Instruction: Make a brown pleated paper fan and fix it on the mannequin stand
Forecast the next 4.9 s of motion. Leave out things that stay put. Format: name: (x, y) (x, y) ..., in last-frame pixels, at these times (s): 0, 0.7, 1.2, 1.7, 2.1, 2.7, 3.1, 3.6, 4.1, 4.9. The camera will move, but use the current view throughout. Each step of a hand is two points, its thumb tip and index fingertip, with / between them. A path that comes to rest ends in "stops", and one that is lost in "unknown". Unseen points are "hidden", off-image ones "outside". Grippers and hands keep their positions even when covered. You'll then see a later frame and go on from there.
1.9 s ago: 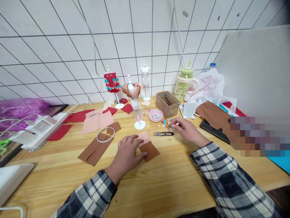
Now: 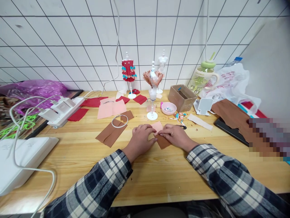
left hand: (156, 139)/(156, 132) (159, 142)/(160, 137) (158, 143)/(160, 138) (156, 137)/(158, 133) (157, 140)/(156, 131) stops
right hand: (161, 134)/(157, 134) (163, 134)/(158, 134) (164, 133)/(158, 132) (184, 116)/(181, 115) (168, 115)/(169, 117) (163, 122)/(162, 123) (157, 133)/(156, 133) (170, 119)/(168, 119) (171, 118)/(169, 117) (169, 119)/(166, 119)

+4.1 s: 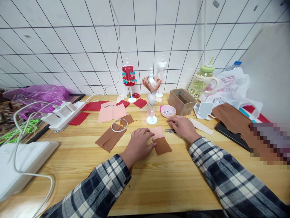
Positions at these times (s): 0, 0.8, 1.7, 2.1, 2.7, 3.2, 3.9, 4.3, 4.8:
brown and pink paper piece: (159, 140) (160, 140) (160, 141) (159, 142) (160, 141) (161, 142) (158, 139) (157, 134) (157, 134)
left hand: (155, 144)/(155, 136) (155, 143)/(154, 135) (155, 144)/(154, 134) (155, 144)/(153, 134) (155, 144)/(153, 133) (155, 145)/(156, 143) (154, 144)/(156, 140) (159, 153)/(160, 146) (154, 143)/(156, 145)
right hand: (171, 123)/(168, 122) (168, 124)/(165, 123) (164, 139)/(155, 139) (163, 137)/(157, 137) (165, 139)/(156, 138) (165, 137)/(158, 138) (164, 145)/(163, 143) (162, 149)/(158, 146) (162, 143)/(161, 143)

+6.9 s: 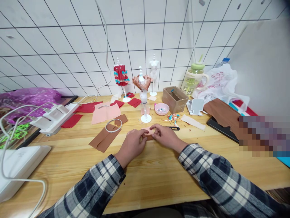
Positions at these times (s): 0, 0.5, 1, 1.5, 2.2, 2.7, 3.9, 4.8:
left hand: (145, 138)/(149, 133) (143, 137)/(147, 132) (151, 146)/(149, 142) (149, 141)/(149, 143) (153, 144)/(151, 139) (149, 140)/(148, 140) (148, 140)/(150, 141) (148, 136)/(150, 131)
right hand: (154, 135)/(151, 130) (153, 134)/(150, 129) (156, 135)/(151, 132) (160, 134)/(155, 130) (154, 138)/(150, 139) (155, 138)/(154, 139) (153, 141)/(152, 138) (153, 135)/(150, 128)

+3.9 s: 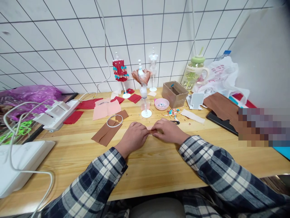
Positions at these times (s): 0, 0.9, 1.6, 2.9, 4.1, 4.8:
brown and pink paper piece: (150, 131) (150, 131) (153, 120) (147, 129) (149, 134) (153, 118)
left hand: (148, 134)/(150, 134) (149, 130)/(150, 125) (147, 126)/(145, 129) (153, 130)/(153, 134) (149, 135)/(148, 138) (149, 127)/(147, 124)
right hand: (153, 134)/(152, 132) (153, 129)/(150, 122) (159, 122)/(159, 122) (151, 128)/(152, 130) (152, 134)/(152, 134) (156, 121)/(158, 120)

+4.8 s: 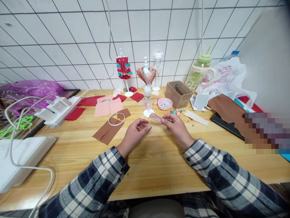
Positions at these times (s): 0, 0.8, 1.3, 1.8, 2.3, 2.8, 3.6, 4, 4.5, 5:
brown and pink paper piece: (156, 118) (149, 127) (149, 127) (144, 122) (141, 120) (142, 121) (145, 123) (143, 121) (145, 122) (145, 122)
black thread snips: (176, 123) (176, 123) (176, 123) (164, 124) (153, 127) (150, 127) (151, 128) (149, 129) (154, 128) (153, 130)
left hand: (152, 127)/(149, 123) (155, 129)/(153, 130) (155, 130)/(153, 132) (148, 123)/(148, 125) (146, 121)/(146, 122) (147, 122)/(146, 123) (149, 124)/(148, 123) (147, 122)/(147, 122) (149, 123)/(149, 125) (150, 124)/(150, 126)
right hand: (159, 121)/(161, 120) (153, 129)/(154, 128) (152, 129)/(152, 129) (165, 124)/(167, 125) (154, 126)/(151, 134) (149, 131)/(149, 138) (149, 130)/(149, 137) (149, 133)/(150, 140) (156, 129)/(155, 138) (154, 129)/(155, 140)

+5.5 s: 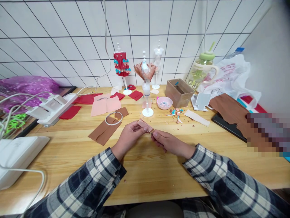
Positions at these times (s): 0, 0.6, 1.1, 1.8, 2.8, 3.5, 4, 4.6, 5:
brown and pink paper piece: (145, 126) (145, 126) (145, 126) (145, 126) (144, 124) (144, 123) (139, 120) (144, 125) (144, 126)
left hand: (150, 129)/(149, 130) (150, 128)/(149, 130) (149, 129)/(148, 130) (150, 130)/(148, 131) (147, 125)/(147, 125) (148, 125)/(148, 126) (143, 122)/(143, 122) (149, 129)/(148, 129) (149, 129)/(148, 129)
right hand: (151, 131)/(155, 142) (151, 131)/(156, 141) (150, 133)/(155, 142) (150, 134)/(156, 142) (149, 131)/(150, 138) (149, 131)/(149, 137) (153, 131)/(154, 140) stops

